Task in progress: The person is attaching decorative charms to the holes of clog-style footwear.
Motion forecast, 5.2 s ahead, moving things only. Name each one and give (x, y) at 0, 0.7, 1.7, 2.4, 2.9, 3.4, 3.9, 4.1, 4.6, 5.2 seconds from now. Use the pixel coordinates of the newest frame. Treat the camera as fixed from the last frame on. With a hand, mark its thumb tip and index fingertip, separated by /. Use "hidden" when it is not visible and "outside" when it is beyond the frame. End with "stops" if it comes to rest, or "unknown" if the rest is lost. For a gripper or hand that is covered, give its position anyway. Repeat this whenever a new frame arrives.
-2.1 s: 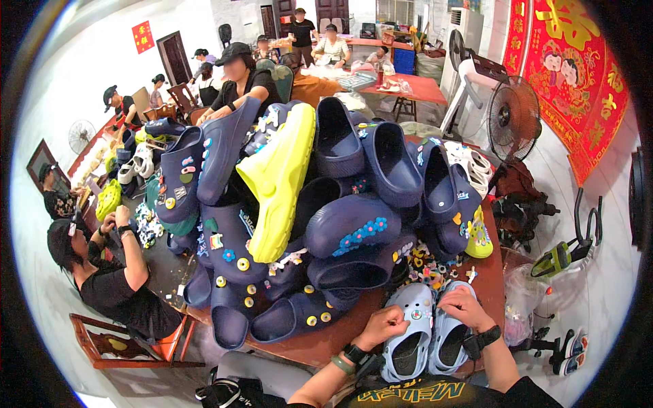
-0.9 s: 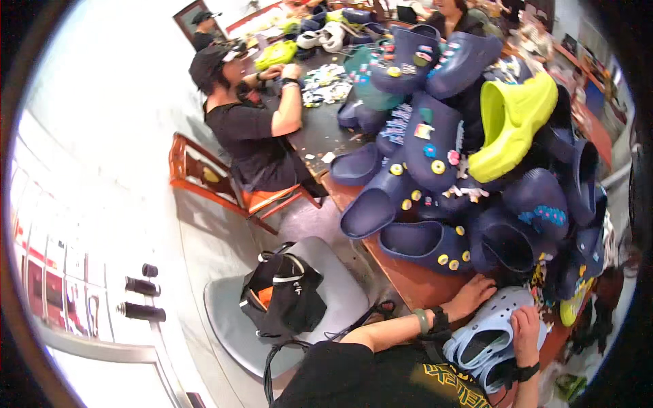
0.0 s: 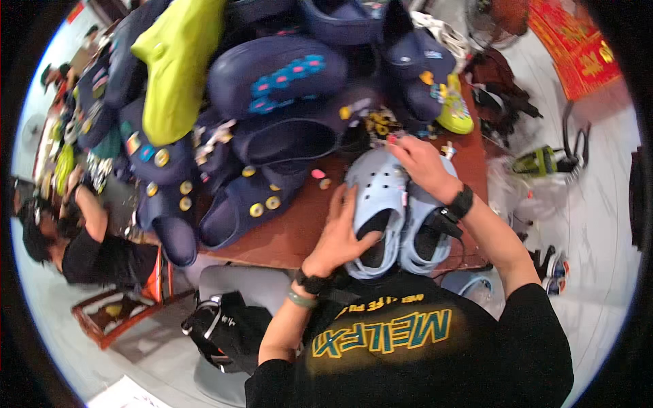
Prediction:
light blue clog (left foot): (377, 209) (375, 210) (378, 205) (382, 205) (378, 210) (392, 211) (413, 211) (407, 210) (389, 211) (358, 215)
left hand: (374, 234)/(354, 186) (355, 234)/(347, 193) (367, 230)/(358, 190) (372, 230)/(363, 188) (357, 234)/(352, 214) (132, 234)/(117, 232) (119, 225)/(105, 215) (129, 226)/(111, 218) (128, 257)/(89, 267) (246, 361)/outside
right hand: (390, 152)/(401, 156) (392, 173)/(389, 146) (414, 193)/(402, 182) (414, 202)/(408, 197) (422, 199)/(410, 186) (423, 213)/(421, 187) (442, 216)/(437, 191) (441, 216)/(437, 189) (428, 207)/(423, 185) (402, 208)/(395, 207)

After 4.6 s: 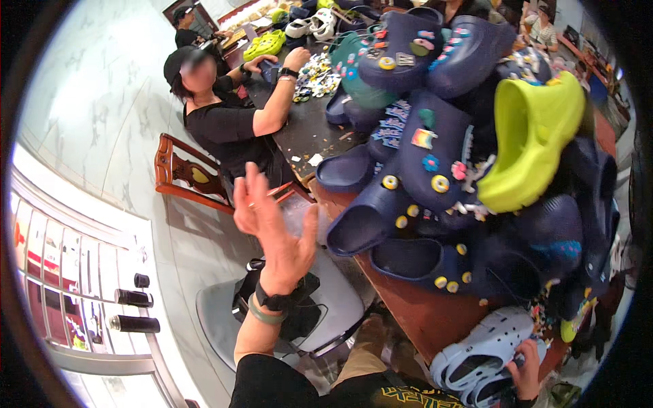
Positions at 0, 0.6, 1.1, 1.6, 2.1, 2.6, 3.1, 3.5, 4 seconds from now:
light blue clog (left foot): (484, 347) (474, 336) (495, 339) (497, 332) (492, 335) (498, 333) (492, 336) stops
left hand: (311, 212)/(262, 180) outside (487, 373)/(509, 353) (490, 360)/(506, 339) (486, 364)/(501, 345) (482, 359)/(501, 335) (483, 363)/(499, 338) (489, 360)/(508, 343) (479, 360)/(499, 344)
right hand: (505, 366)/(517, 350) (497, 354)/(495, 351) (499, 350)/(503, 347) (508, 349)/(514, 342) (508, 349)/(509, 350) (510, 338)/(498, 348) (507, 347)/(510, 346) (509, 350)/(514, 347) (504, 357)/(510, 349)

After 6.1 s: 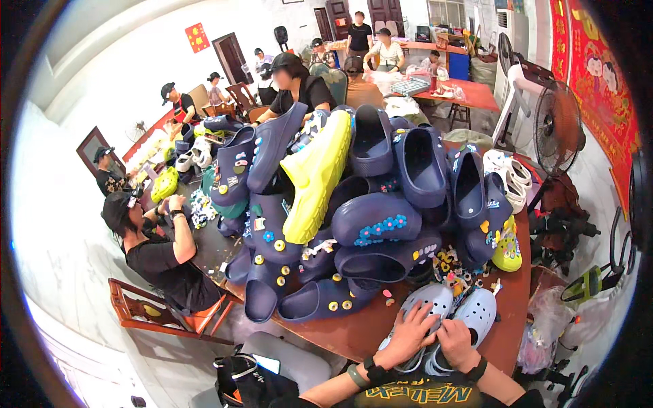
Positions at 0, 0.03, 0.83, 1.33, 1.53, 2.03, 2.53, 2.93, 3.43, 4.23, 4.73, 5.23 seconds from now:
right hand: (439, 338)/(440, 332) (439, 339)/(440, 332) (443, 335)/(441, 324) (436, 340)/(444, 342) (440, 320)/(451, 319) (439, 312)/(443, 315) (441, 331)/(439, 318) (448, 326)/(447, 320) (449, 328)/(449, 322) (446, 311)/(452, 317) (451, 308)/(454, 311) (446, 327)/(443, 316)

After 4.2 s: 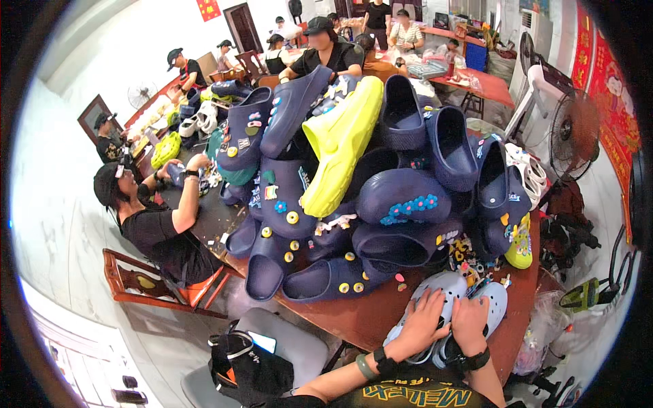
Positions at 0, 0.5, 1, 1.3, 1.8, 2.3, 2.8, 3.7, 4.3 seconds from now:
light blue clog (left foot): (433, 306) (432, 304) (429, 307) (431, 306) (431, 304) (431, 301) (433, 310) (420, 313) (420, 314)
left hand: (447, 326)/(441, 295) (449, 321)/(446, 294) (442, 326)/(442, 299) (441, 326)/(442, 300) (443, 324)/(443, 298) (439, 321)/(440, 296) (439, 328)/(438, 300) (397, 321)/(404, 292) (400, 320)/(404, 291)
right hand: (456, 302)/(461, 308) (461, 299)/(463, 303) (456, 319)/(455, 307) (456, 319)/(454, 307) (458, 314)/(457, 302) (454, 318)/(456, 313) (482, 298)/(488, 286) (480, 285)/(482, 276) (482, 281)/(480, 273)

